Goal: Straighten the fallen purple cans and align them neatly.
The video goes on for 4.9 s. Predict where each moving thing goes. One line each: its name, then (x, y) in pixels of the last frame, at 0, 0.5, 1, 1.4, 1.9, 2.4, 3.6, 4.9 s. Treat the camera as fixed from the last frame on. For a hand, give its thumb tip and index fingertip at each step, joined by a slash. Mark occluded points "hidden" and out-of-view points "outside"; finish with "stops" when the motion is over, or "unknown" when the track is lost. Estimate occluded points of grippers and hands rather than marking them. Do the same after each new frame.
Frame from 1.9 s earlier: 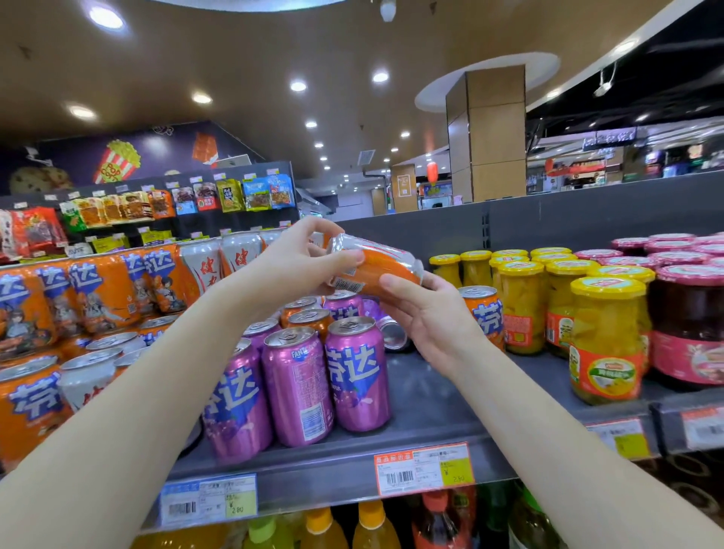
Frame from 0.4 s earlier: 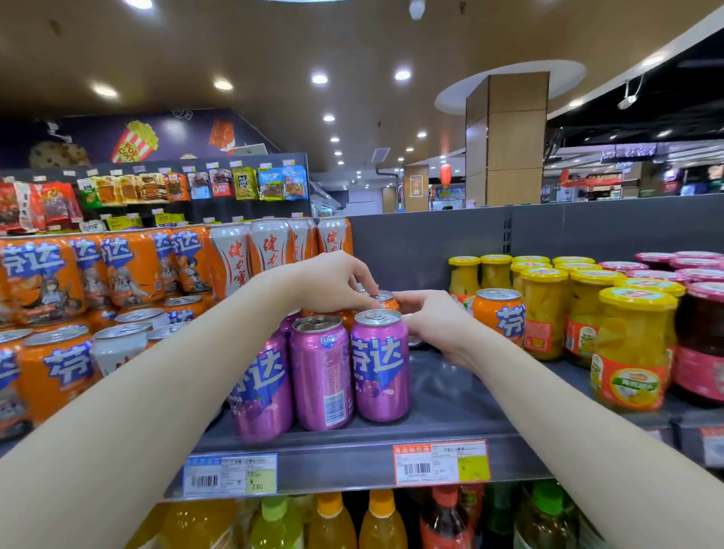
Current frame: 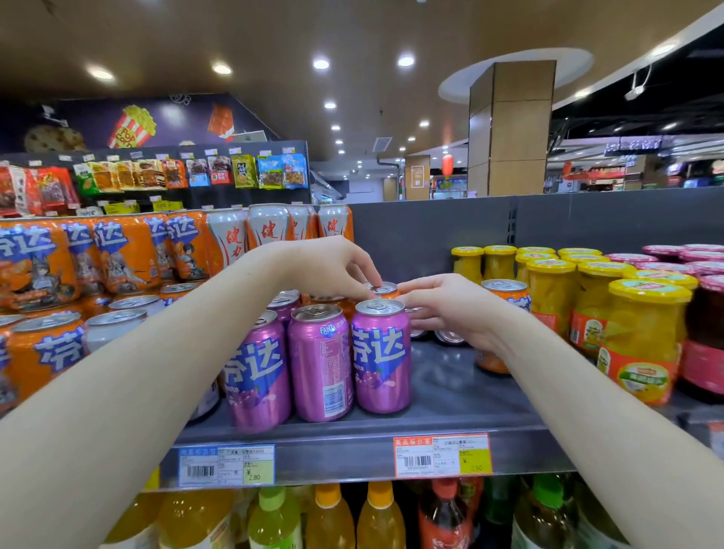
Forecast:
purple Fanta can: (413, 311) (413, 311) (413, 311) (413, 311) (414, 310) (417, 316) (441, 336) (443, 354)
orange Fanta can: (503, 323) (503, 323) (503, 323) (503, 323) (503, 323) (503, 323) (503, 323) (471, 330)
left hand: (379, 292)/(382, 285) (368, 279)/(374, 276) (385, 250)/(391, 251) (389, 249)/(394, 250) (383, 251)/(388, 254) (386, 241)/(390, 243) (456, 314)/(439, 269) (462, 340)/(462, 298)
right hand: (394, 305)/(391, 295) (412, 278)/(407, 270) (402, 287)/(423, 281) (399, 292)/(430, 286) (393, 304)/(425, 294) (395, 312)/(417, 309) (448, 325)/(427, 296) (457, 320)/(447, 273)

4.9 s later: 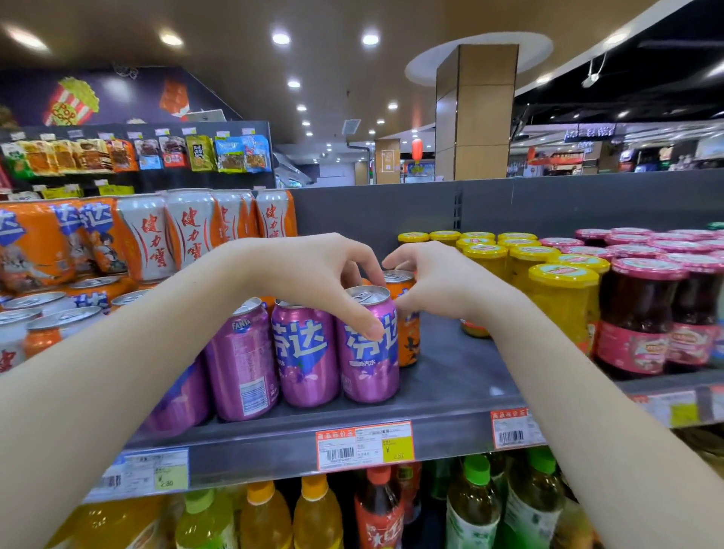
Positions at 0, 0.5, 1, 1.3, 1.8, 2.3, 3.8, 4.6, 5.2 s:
orange Fanta can: (399, 319) (378, 295) stops
white and orange can: hidden hidden (403, 295) (405, 297) (399, 271) (392, 272) stops
white and orange can: hidden hidden (351, 285) (351, 285) (351, 285) (351, 285) (348, 279) (340, 202) (344, 204)
left hand: (382, 331)/(388, 287) (384, 263)/(370, 250) (365, 249)/(364, 249) (363, 252)/(361, 252) (360, 262)/(363, 253) (358, 264)/(361, 253) (322, 246)/(324, 236) (349, 199)/(328, 187) (367, 234)/(348, 186)
right hand: (388, 309)/(381, 261) (402, 304)/(381, 268) (389, 280)/(408, 290) (374, 298)/(398, 304) (381, 269)/(413, 243) (375, 280)/(404, 246) (346, 262)/(369, 255) (350, 218)/(356, 189) (357, 193)/(366, 165)

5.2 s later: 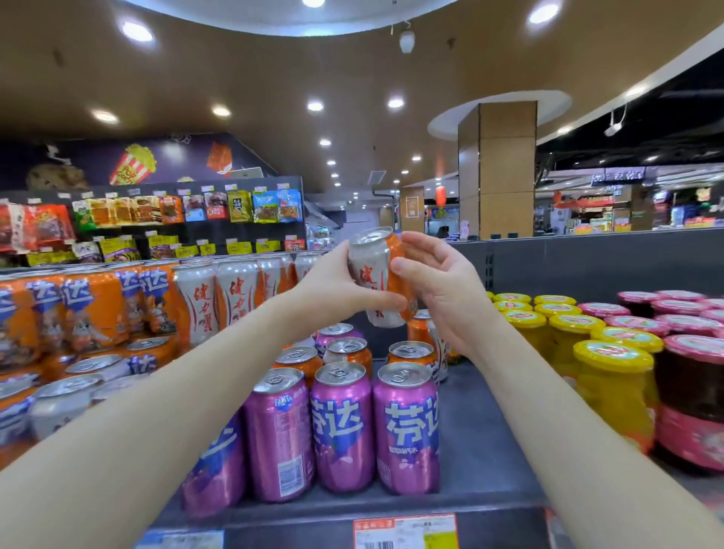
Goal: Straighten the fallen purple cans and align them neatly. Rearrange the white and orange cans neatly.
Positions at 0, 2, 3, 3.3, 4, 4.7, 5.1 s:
white and orange can: (382, 277) (462, 370) (461, 371) (459, 371) (449, 368) (461, 378) (475, 412)
purple Fanta can: hidden (359, 359) (374, 315) (385, 312) (384, 341) hidden hidden
left hand: (404, 306)/(385, 258) (384, 361)/(361, 350) (380, 330)/(368, 292) (384, 334)/(384, 287) (392, 342)/(392, 311) (421, 420)/(416, 366) (432, 424)/(417, 364)
right hand: (394, 267)/(402, 238) (441, 365)/(464, 335) (441, 365)/(464, 332) (443, 367)/(462, 333) (440, 372)/(462, 338) (441, 392)/(471, 355) (463, 436)/(471, 375)

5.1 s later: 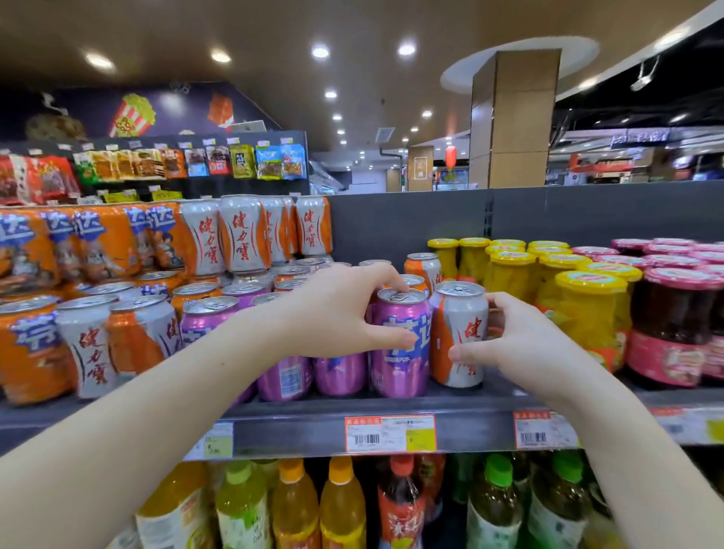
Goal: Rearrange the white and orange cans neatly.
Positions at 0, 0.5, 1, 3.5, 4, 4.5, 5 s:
purple Fanta can: (400, 344) (411, 339) (430, 338) (376, 351) stops
white and orange can: (459, 334) (450, 320) (478, 326) hidden (307, 208) (267, 205) (298, 214)
white and orange can: (145, 337) (145, 337) (145, 337) (145, 337) (149, 335) (118, 350) (99, 347)
left hand: (417, 337)/(408, 290) (426, 330)/(419, 282) (445, 324)/(431, 287) (204, 349)/(189, 303) (159, 331)/(161, 305) (95, 302)/(103, 288) (120, 300)/(135, 284)
right hand: (446, 354)/(459, 304) (429, 333)/(445, 288) (458, 337)/(483, 297) unknown

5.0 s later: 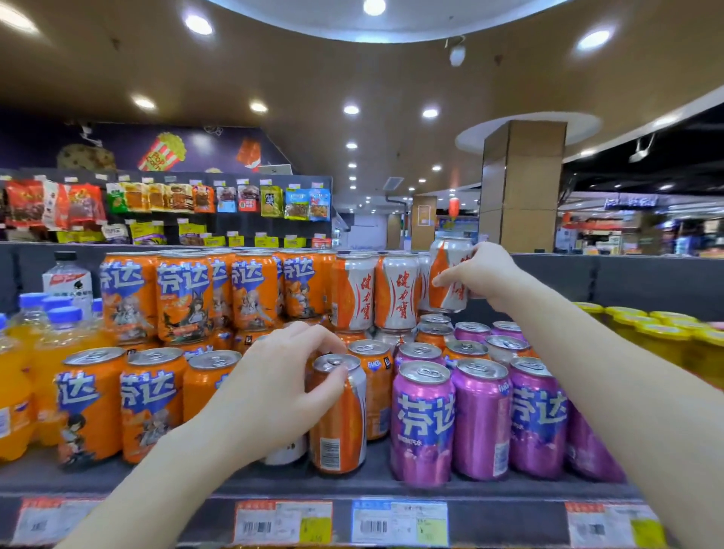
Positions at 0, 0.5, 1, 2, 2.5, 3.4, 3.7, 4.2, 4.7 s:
purple Fanta can: (594, 439) (594, 439) (594, 439) (594, 439) (598, 420) (602, 408) (608, 407) (596, 413) (596, 413)
white and orange can: (449, 275) (440, 288) (440, 295) stops
white and orange can: (285, 436) (285, 436) (285, 436) (285, 436) (285, 436) (285, 436) (285, 436) (284, 425) (284, 414)
right hand: (432, 283)/(454, 263) (425, 296)/(440, 283) (431, 312)/(443, 288) (480, 325)/(480, 304) (577, 398)/(571, 340) (592, 407)/(606, 363) (600, 409)/(615, 364) (533, 414)/(544, 371) (387, 419)/(396, 361)

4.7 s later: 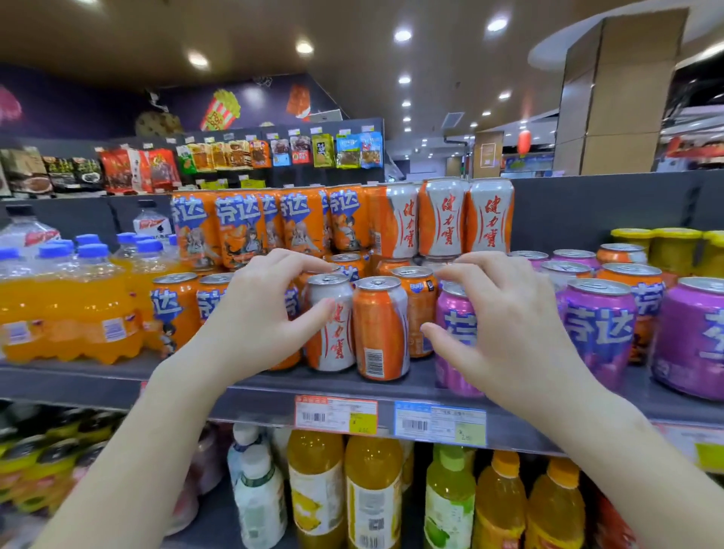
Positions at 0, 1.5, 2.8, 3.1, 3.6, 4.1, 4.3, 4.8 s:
white and orange can: (329, 323) (372, 194) (422, 216) (404, 247) (399, 261) (363, 322) (367, 323) (377, 323)
white and orange can: (381, 328) (381, 328) (347, 327) (339, 330) (325, 323) (320, 317) (320, 316) (332, 324)
left hand: (333, 301)/(333, 269) (295, 304)/(300, 266) (379, 317)/(363, 266) (374, 319)/(357, 270) (343, 322)/(339, 278) (317, 317)/(322, 271) (303, 302)/(307, 258) (346, 305)/(348, 270)
right hand: (426, 330)/(437, 278) (349, 170)/(382, 155) (407, 186)/(434, 156) (382, 224)/(407, 183) (381, 242)/(402, 195) (334, 311)/(362, 265) (338, 311)/(368, 268) (348, 312)/(379, 269)

